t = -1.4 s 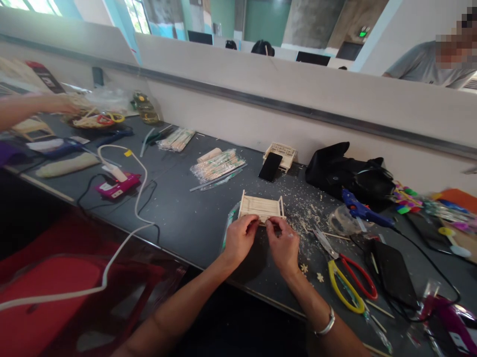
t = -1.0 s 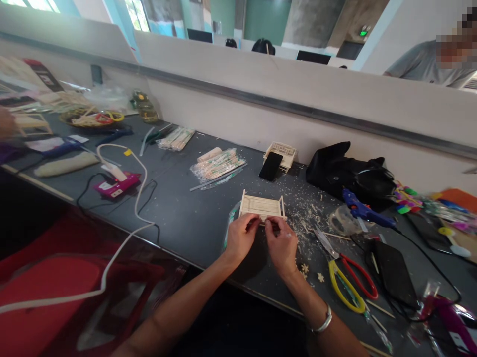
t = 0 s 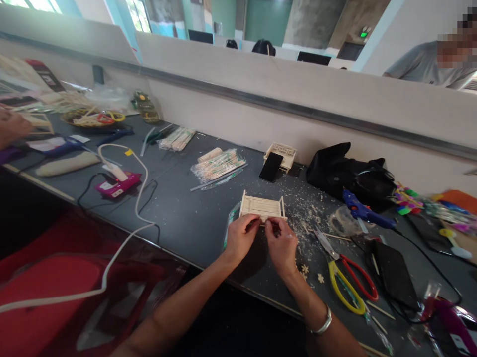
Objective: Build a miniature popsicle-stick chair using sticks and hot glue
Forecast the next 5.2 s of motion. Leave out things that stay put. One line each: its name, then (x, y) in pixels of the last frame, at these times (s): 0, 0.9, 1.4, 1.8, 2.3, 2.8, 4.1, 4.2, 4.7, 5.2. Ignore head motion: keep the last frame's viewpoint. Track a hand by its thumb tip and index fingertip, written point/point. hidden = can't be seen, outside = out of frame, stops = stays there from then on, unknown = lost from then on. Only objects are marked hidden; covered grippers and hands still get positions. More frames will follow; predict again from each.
miniature wooden stick chair frame: (262, 207) (262, 208) (263, 210) (263, 211) (264, 211) (267, 222) (263, 218) stops
short wooden stick piece: (263, 221) (264, 222) (269, 235) (274, 230) (281, 223) (288, 216) (271, 206) (271, 205) (271, 207) (270, 211)
left hand: (256, 221)/(261, 219) (258, 222)/(262, 219) (252, 226)/(259, 220) (247, 228)/(254, 224) (253, 217)/(256, 214) (266, 205)/(263, 214) (271, 204)/(272, 204) (270, 205)/(272, 204) (273, 202)/(269, 207) (270, 203)/(267, 210)
right hand: (269, 221)/(265, 222) (270, 223)/(266, 221) (276, 237)/(272, 232) (272, 238)/(267, 241) (274, 237)/(270, 241) (290, 217)/(288, 221) (274, 207)/(270, 213) (274, 207)/(270, 213) (274, 206)/(270, 213) (274, 211)/(271, 217)

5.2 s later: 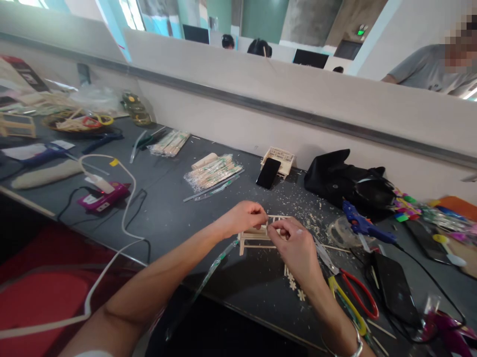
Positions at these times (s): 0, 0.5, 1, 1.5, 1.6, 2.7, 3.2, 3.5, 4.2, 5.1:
right hand: (271, 227)/(268, 233) (270, 230)/(266, 235) (271, 230)/(268, 237) (280, 231)/(276, 236) (281, 231)/(277, 236) (278, 231)/(273, 238) (276, 232)/(272, 239) (271, 228)/(266, 237) stops

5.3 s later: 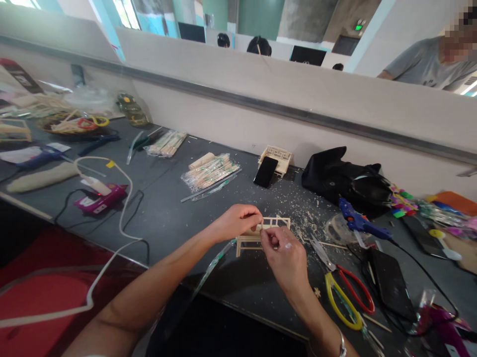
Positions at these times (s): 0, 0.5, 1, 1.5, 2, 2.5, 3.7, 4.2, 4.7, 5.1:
miniature wooden stick chair frame: (262, 236) (263, 236) (263, 235) (263, 229) (263, 226) (265, 227) (260, 229) stops
short wooden stick piece: (262, 226) (260, 210) (257, 195) (257, 195) (257, 195) (257, 195) (256, 195) (279, 189) (273, 214) (270, 219)
left hand: (261, 219)/(259, 227) (261, 219)/(260, 227) (260, 218)/(258, 225) (251, 208)/(251, 220) (253, 202)/(252, 218) (253, 205)/(250, 221) (242, 198)/(246, 221) (245, 199)/(248, 218) (246, 203)/(250, 215) (246, 205)/(254, 203)
right hand: (267, 229)/(262, 238) (279, 234)/(275, 242) (297, 236)/(295, 247) (321, 239)/(319, 244) (301, 236)/(299, 240) (301, 238)/(301, 245) (259, 198)/(259, 200) (280, 192)/(281, 197) (274, 220)/(274, 221) (269, 225)/(271, 225)

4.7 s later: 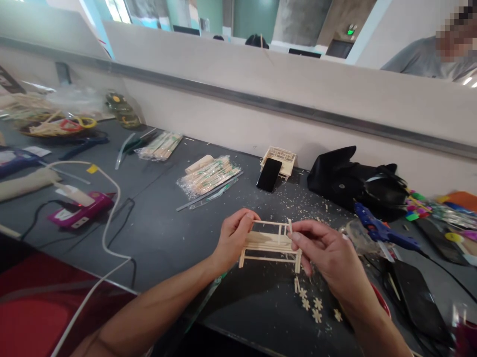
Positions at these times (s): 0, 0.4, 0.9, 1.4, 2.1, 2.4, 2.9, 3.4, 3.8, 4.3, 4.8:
short wooden stick piece: (290, 227) (287, 234) (279, 237) stops
left hand: (253, 212)/(258, 225) (253, 214)/(262, 211) (272, 222)/(271, 220) (278, 229)/(279, 223) (277, 237)/(280, 219) stops
right hand: (290, 233)/(287, 233) (283, 238)/(284, 238) (279, 240)/(284, 234) (279, 242)/(282, 234) (287, 239)/(290, 232) (299, 234)/(302, 225) (305, 230)/(308, 223) (316, 223)/(319, 217) (309, 222)/(310, 217) (304, 225)/(303, 223) (306, 225)/(305, 224)

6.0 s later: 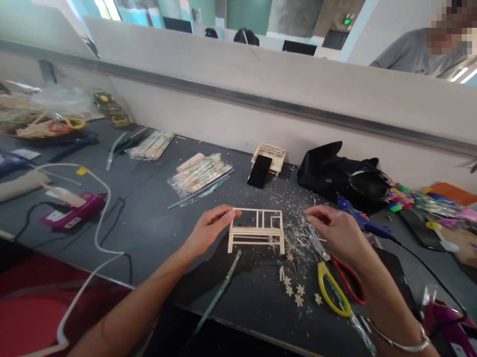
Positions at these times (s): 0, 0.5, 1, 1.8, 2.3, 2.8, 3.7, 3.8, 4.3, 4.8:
blue hot glue gun: (362, 221) (362, 221) (362, 221) (318, 218) (369, 216) (368, 217) stops
long thin wooden stick: hidden (325, 241) hidden hidden hidden hidden (326, 246) (326, 247) (321, 246) (287, 232)
left hand: (236, 212)/(239, 217) (236, 214)/(241, 220) (237, 216)/(242, 220) (236, 216)/(241, 220) (238, 217)/(240, 221) (237, 217)/(241, 221) (236, 216)/(242, 218) (236, 216)/(242, 218) (236, 216)/(244, 217) (248, 211)/(251, 214)
right hand: (307, 216)/(303, 218) (333, 244)/(323, 245) (334, 248)/(328, 253) (333, 219)/(322, 213) (379, 228)/(373, 237) (391, 241)/(389, 236) (336, 249)/(329, 255) (335, 249)/(330, 257) (329, 253)/(326, 258) (304, 234)/(297, 236)

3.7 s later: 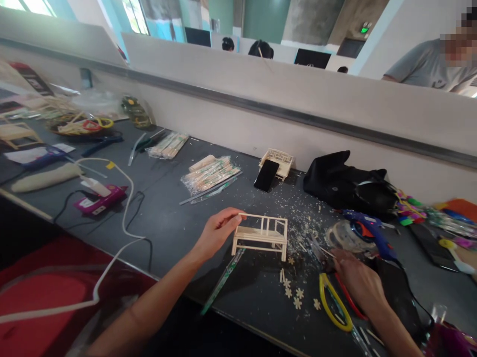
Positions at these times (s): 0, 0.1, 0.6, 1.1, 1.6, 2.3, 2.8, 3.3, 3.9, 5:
long thin wooden stick: (328, 253) (328, 254) (322, 251) (289, 235) (285, 233) (280, 232) (275, 235) stops
left hand: (242, 215)/(247, 218) (241, 215)/(247, 218) (242, 215)/(249, 217) (253, 212)/(255, 215) (256, 211)/(257, 216) (252, 211)/(256, 214) (254, 215)/(257, 217) stops
right hand: (338, 257)/(331, 262) (338, 257)/(332, 264) (330, 259)/(327, 264) (306, 238)/(299, 240) (303, 235)/(292, 234) (294, 233)/(287, 231) (291, 235)/(284, 235) (289, 237)/(284, 236) (292, 239)/(281, 237) (291, 239)/(285, 237)

